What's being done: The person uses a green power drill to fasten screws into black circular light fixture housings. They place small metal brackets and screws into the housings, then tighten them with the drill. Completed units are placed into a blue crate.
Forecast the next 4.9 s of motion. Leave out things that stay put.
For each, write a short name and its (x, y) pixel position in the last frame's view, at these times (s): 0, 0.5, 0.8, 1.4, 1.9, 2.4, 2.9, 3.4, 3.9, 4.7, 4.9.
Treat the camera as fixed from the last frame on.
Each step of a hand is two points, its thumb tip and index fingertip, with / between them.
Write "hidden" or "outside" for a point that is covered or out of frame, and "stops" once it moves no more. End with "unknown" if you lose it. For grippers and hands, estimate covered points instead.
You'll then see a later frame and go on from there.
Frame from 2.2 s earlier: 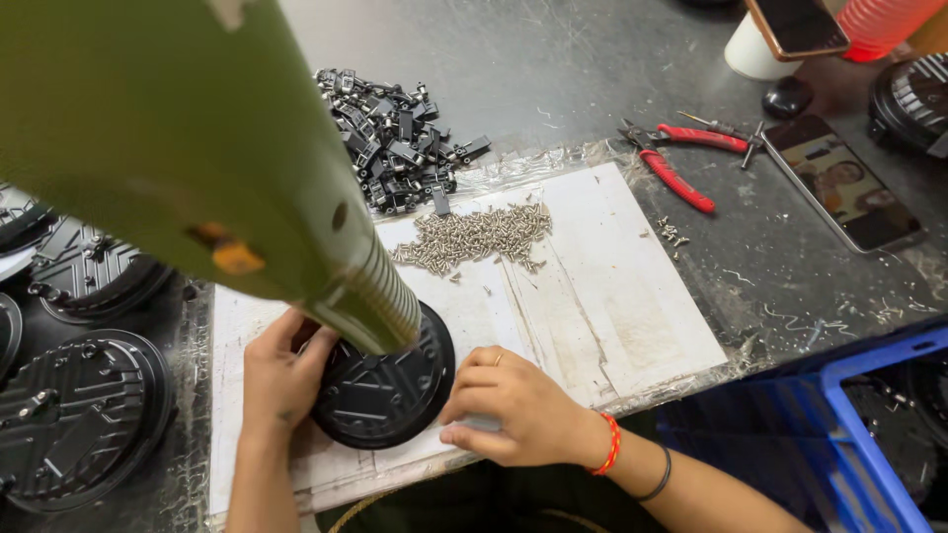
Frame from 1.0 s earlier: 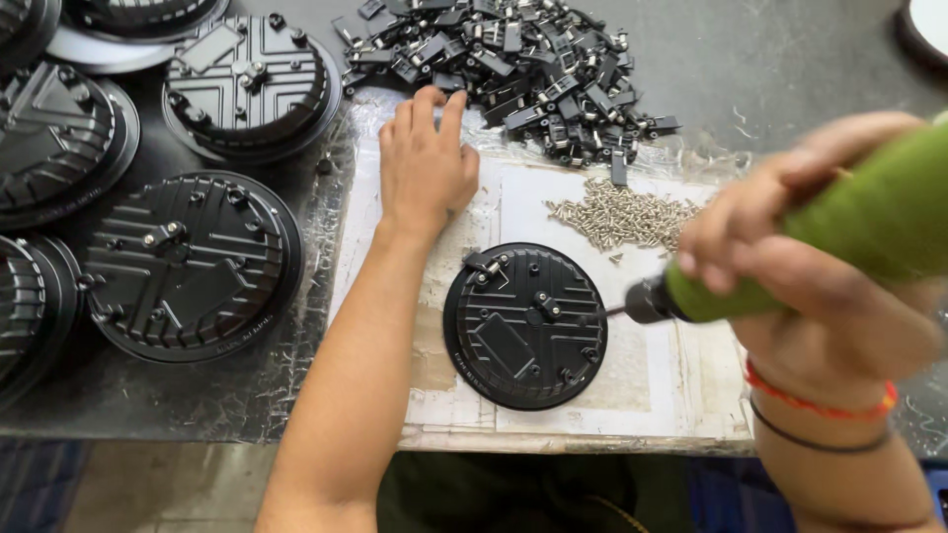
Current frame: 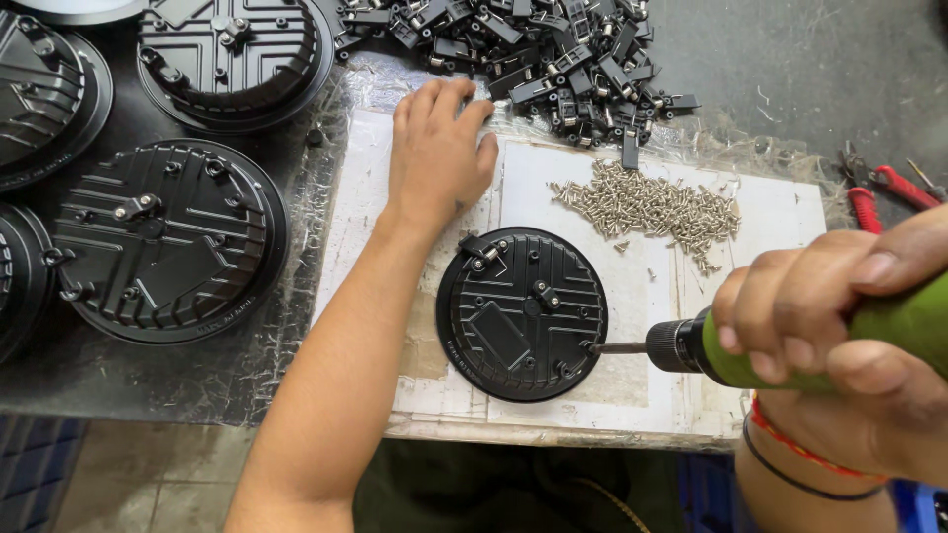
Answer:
green power drill: (844, 333) (876, 308) (931, 297) (907, 303) (927, 316) outside outside outside outside outside outside
left hand: (489, 138)/(484, 107) (491, 149)/(486, 117) (487, 156)/(482, 121) (492, 167)/(484, 130) (490, 169)/(482, 130) (487, 170)/(481, 132) (488, 167)/(481, 131) (489, 167)/(482, 131) (487, 166)/(482, 132) (492, 160)/(484, 119) (507, 144)/(502, 103)
right hand: (874, 366)/(878, 296) (856, 340)/(868, 282) (898, 372)/(876, 294) (787, 389)/(798, 327) (807, 402)/(812, 316) (860, 358)/(867, 284) (859, 384)/(868, 303) (877, 386)/(882, 294) (761, 365)/(780, 294) (658, 279)/(655, 268) (646, 258)/(643, 250)

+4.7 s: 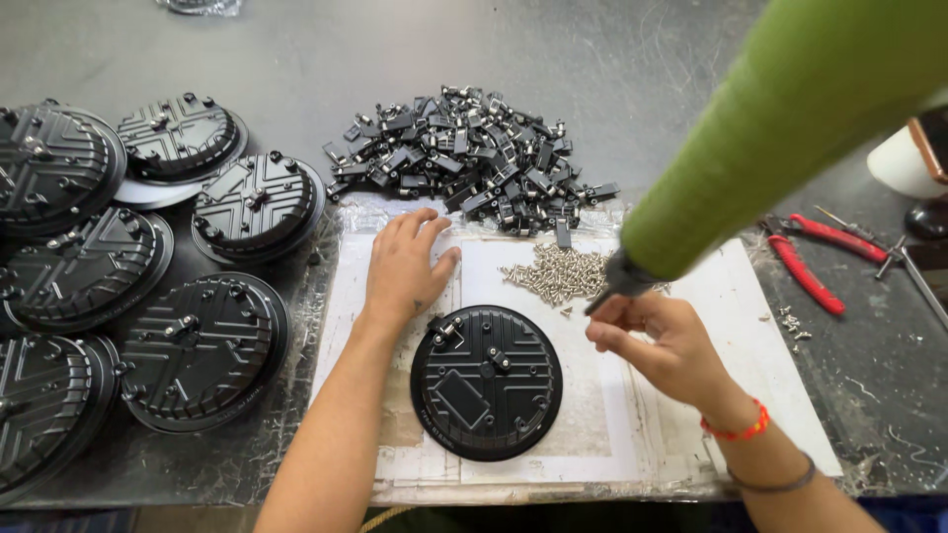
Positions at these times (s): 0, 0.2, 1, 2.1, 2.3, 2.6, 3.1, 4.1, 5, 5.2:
black round light housing: (486, 382) (486, 382) (486, 382) (486, 382) (486, 382) (486, 382) (486, 382) (486, 382) (500, 387) (496, 365)
black spring bracket: hidden (457, 205) (530, 428) (545, 462) (546, 464) (536, 446) (564, 488) hidden (551, 443) (537, 432)
left hand: (455, 252)/(445, 221) (466, 238)/(458, 208) (510, 439)/(504, 420) (527, 475)/(525, 462) (529, 474)/(524, 468) (518, 456)/(523, 464) (551, 493)/(560, 487) (532, 417)/(517, 394) (552, 443)/(532, 444) (538, 418)/(519, 419)
right hand: (599, 330)/(598, 321) (588, 314)/(587, 307) (570, 452)/(557, 427) (566, 464)/(568, 454) (569, 464)/(568, 460) (566, 454)/(556, 441) (582, 493)/(583, 504) (552, 453)/(586, 437) (564, 429)/(553, 418) (600, 338)/(585, 329)

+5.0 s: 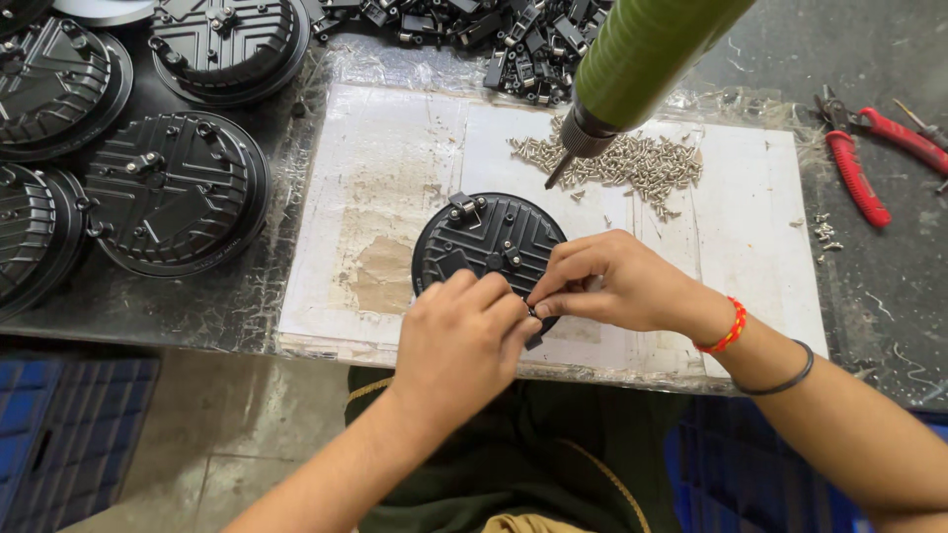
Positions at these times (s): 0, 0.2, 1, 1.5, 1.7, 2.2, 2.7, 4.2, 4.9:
green power drill: (644, 52) (644, 52) (644, 52) (644, 52) outside (790, 96) (769, 116) (721, 138) (768, 88)
black round light housing: (489, 264) (487, 243) (484, 238) (482, 239) (484, 239) (484, 240) (484, 239) (481, 231) (484, 243)
black spring bracket: (533, 320) (520, 311) (515, 305) (516, 291) (516, 292) (519, 292) (517, 292) (514, 278) (520, 299)
small silver screw: hidden hidden (546, 267) (528, 276) stops
left hand: (533, 319)/(513, 318) (524, 295)/(503, 294) (525, 294)/(503, 291) (526, 295)/(502, 293) (524, 293)/(503, 292) (525, 295)/(503, 292) (526, 293)/(505, 291) (528, 290)/(504, 290) (517, 311)/(494, 245)
right hand: (549, 309)/(539, 298) (601, 223)/(586, 211) (567, 269)/(556, 259) (549, 273)/(557, 258) (670, 129)/(678, 93) (658, 108)/(715, 72) (650, 132)/(702, 95) (627, 154)/(682, 93) (680, 160)/(671, 106)

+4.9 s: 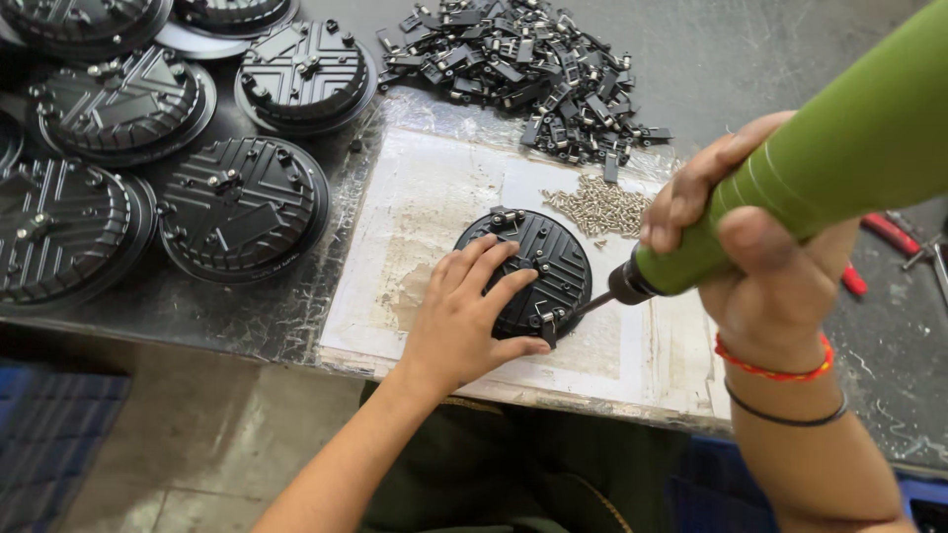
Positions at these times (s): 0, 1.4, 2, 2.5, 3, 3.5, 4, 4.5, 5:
green power drill: (807, 170) (422, 49) (422, 49) (422, 49) (422, 49) (766, 45) (826, 186) (813, 199) (800, 238)
black round light housing: (521, 278) (497, 290) (517, 288) (521, 285) (525, 284) stops
left hand: (545, 345)/(530, 281) (509, 351)/(490, 292) (539, 350)/(516, 289) (553, 348)/(529, 286) (553, 345)/(531, 284) (560, 346)/(532, 285) (562, 347)/(534, 285) stops
right hand: (742, 217)/(727, 176) (568, 263)/(565, 250) (589, 263)/(588, 250) (573, 330)/(570, 309) (560, 338)/(562, 326) (805, 104)/(838, 87) (700, 218)/(735, 189) (687, 230)/(728, 200) (670, 246)/(724, 207)

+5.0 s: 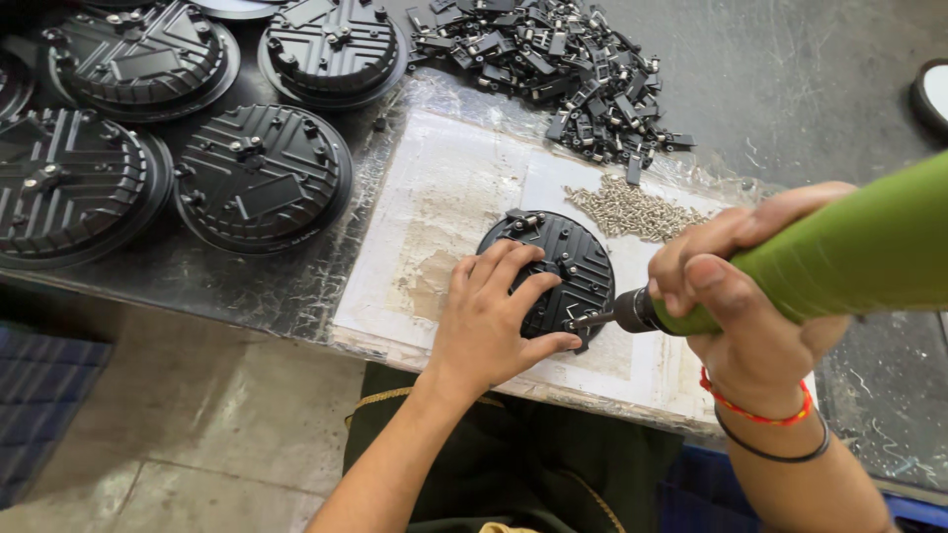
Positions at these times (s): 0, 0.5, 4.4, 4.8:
green power drill: (822, 259) (828, 233) (891, 90) (891, 90)
left hand: (576, 345)/(550, 278) (571, 346)/(548, 281) (680, 459)/(688, 405) (584, 326)/(578, 279)
right hand: (704, 256)/(762, 223) (676, 252)/(727, 224) (714, 306)/(720, 301) (699, 325)/(703, 320)

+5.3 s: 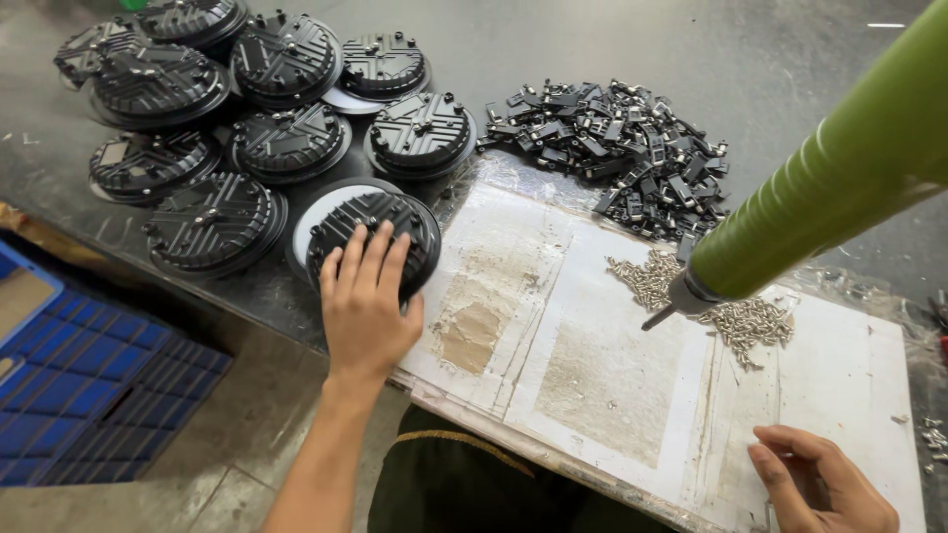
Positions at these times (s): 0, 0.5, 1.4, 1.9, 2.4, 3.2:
green power drill: (837, 170) (837, 170) (837, 170) (714, 215) (730, 265) (756, 240)
black round light housing: (373, 246) (549, 332) stops
black spring bracket: hidden hidden hidden (557, 185) (522, 183) (522, 183)
left hand: (414, 291)/(404, 236) (529, 396)/(559, 356) (569, 158)/(547, 92) (560, 202)/(568, 179) (582, 226)/(586, 215) (578, 225)/(606, 212)
right hand: (761, 452)/(770, 438) (750, 455)/(762, 439) (922, 310)/(945, 215) (654, 269)/(704, 226) (689, 297)/(740, 267) (662, 281)/(718, 254)

